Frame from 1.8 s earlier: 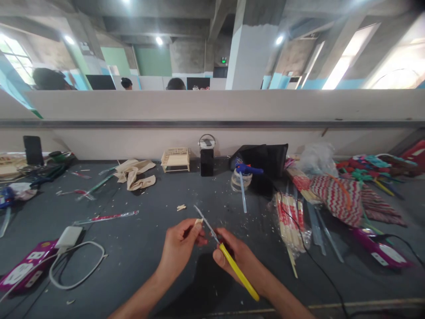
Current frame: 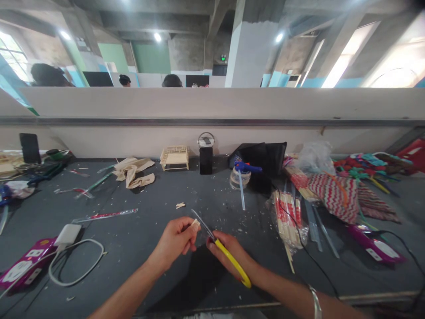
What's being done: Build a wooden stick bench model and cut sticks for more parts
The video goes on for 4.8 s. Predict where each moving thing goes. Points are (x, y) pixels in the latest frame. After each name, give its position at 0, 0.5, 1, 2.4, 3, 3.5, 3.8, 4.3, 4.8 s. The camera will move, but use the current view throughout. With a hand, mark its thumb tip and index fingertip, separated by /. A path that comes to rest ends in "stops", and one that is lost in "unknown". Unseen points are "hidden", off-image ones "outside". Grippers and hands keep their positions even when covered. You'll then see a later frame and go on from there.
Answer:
scissors with yellow and red handles: (220, 245) (231, 245) (238, 247) stops
bunch of short wooden sticks: (195, 223) (189, 219) (205, 228) (192, 212) stops
left hand: (203, 225)/(197, 238) (193, 222)/(194, 220) (210, 232)/(214, 234) (191, 212)/(193, 214) (191, 211)/(193, 214) (194, 214)/(195, 217) (194, 214)/(199, 216) stops
right hand: (210, 244)/(211, 251) (232, 245)/(225, 228) (207, 239)/(202, 225) (189, 220)/(190, 208) (193, 219)/(192, 208) (191, 223)/(189, 208) stops

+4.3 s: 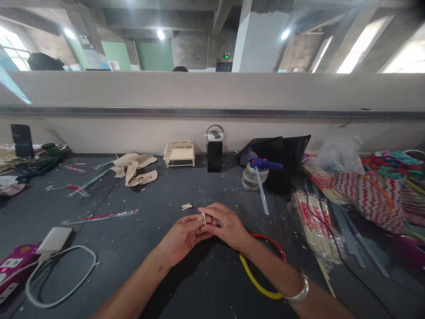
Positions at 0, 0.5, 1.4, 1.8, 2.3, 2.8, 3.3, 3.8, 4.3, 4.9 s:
bunch of short wooden sticks: (204, 219) (204, 218) (204, 218) (204, 219) (204, 220) (203, 219) (203, 222) (185, 190) (160, 166) (164, 165)
left hand: (205, 219)/(209, 220) (206, 220)/(210, 217) (205, 218)/(213, 218) (205, 218)/(210, 225) (204, 218)/(211, 221) (206, 218)/(210, 220) (205, 219)/(210, 224) (188, 191)/(192, 194) (162, 163)/(159, 162) (165, 163)/(161, 162)
right hand: (202, 226)/(197, 211) (203, 225)/(197, 210) (204, 224)/(200, 212) (200, 229)/(199, 212) (201, 230)/(200, 213) (201, 228)/(199, 212) (200, 231)/(198, 215) (202, 225)/(202, 203) (204, 225)/(198, 213) (204, 226)/(198, 220)

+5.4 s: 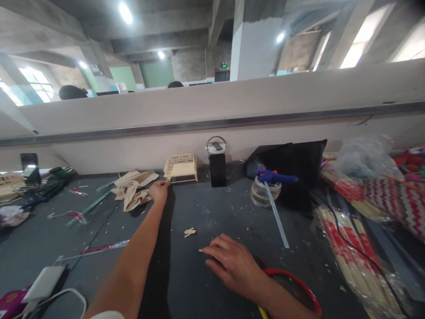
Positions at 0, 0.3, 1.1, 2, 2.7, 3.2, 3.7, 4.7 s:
bunch of short wooden sticks: (167, 183) (167, 183) (189, 224) (204, 262) (167, 226) (175, 229) (175, 229) (195, 245)
small cluster of cut wooden sticks: (190, 232) (190, 232) (190, 232) (190, 232) (185, 235) (192, 231) (194, 236) (199, 247)
left hand: (167, 182)/(163, 181) (167, 182)/(164, 182) (193, 224)/(193, 224) (207, 267)/(210, 267) (173, 224)/(174, 228) (180, 229)/(181, 232) (181, 229)/(182, 233) (198, 244)/(199, 246)
right hand: (210, 261)/(202, 254) (209, 262)/(203, 256) (208, 259)/(202, 237) (204, 279)/(203, 256) (186, 240)/(188, 233) (192, 238)/(196, 231) unknown

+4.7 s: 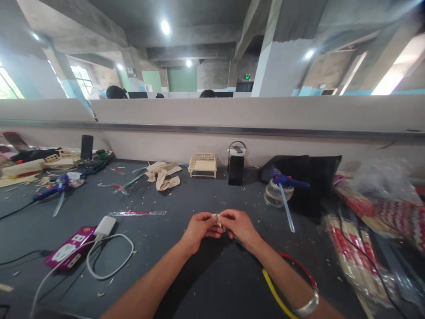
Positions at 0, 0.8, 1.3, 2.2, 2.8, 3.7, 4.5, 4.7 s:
bunch of short wooden sticks: (217, 219) (219, 220) (224, 221) (220, 217) (224, 224) (228, 225) stops
left hand: (221, 217)/(220, 221) (222, 219)/(225, 224) (228, 222)/(230, 226) (224, 217)/(226, 223) (228, 221)/(233, 225) (228, 221)/(239, 228) stops
right hand: (218, 217)/(218, 221) (218, 219)/(219, 214) (225, 222)/(219, 217) (220, 238)/(222, 209) (223, 231)/(221, 217) (224, 233)/(223, 218) stops

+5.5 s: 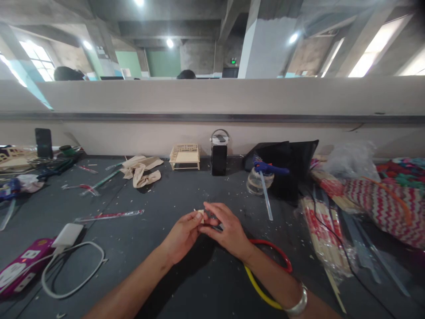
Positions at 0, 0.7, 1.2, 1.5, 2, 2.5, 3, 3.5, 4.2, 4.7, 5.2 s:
left hand: (203, 213)/(209, 218) (208, 216)/(215, 223) (208, 217)/(215, 225) (206, 216)/(213, 221) (208, 219)/(214, 226) (209, 219)/(215, 226) (209, 220)/(215, 226) (209, 219)/(214, 228) (209, 217)/(215, 227) stops
right hand: (203, 228)/(203, 204) (205, 226)/(201, 214) stops

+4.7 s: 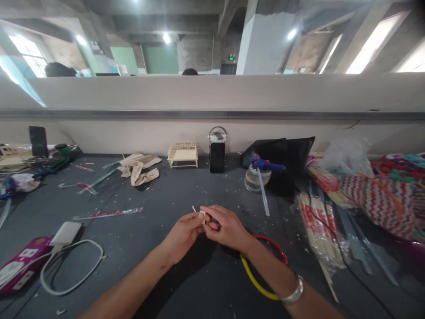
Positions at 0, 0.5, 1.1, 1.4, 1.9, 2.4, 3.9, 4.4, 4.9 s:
bunch of short wooden sticks: (203, 216) (203, 216) (197, 209) (190, 202) (202, 214) (204, 216) (187, 205) (199, 208) (198, 211)
left hand: (205, 213)/(211, 221) (206, 213)/(212, 220) (199, 209)/(202, 217) (191, 203)/(192, 212) (203, 217)/(206, 221) (207, 217)/(206, 230) (193, 204)/(194, 208) (202, 210)/(203, 210) (203, 214)/(201, 213)
right hand: (209, 224)/(198, 210) (207, 226)/(199, 210) (205, 224)/(202, 202) (210, 213)/(204, 208) (207, 218)/(203, 211) (210, 216)/(207, 217) (200, 206)/(198, 210) (203, 210)/(202, 217) (205, 213)/(204, 217)

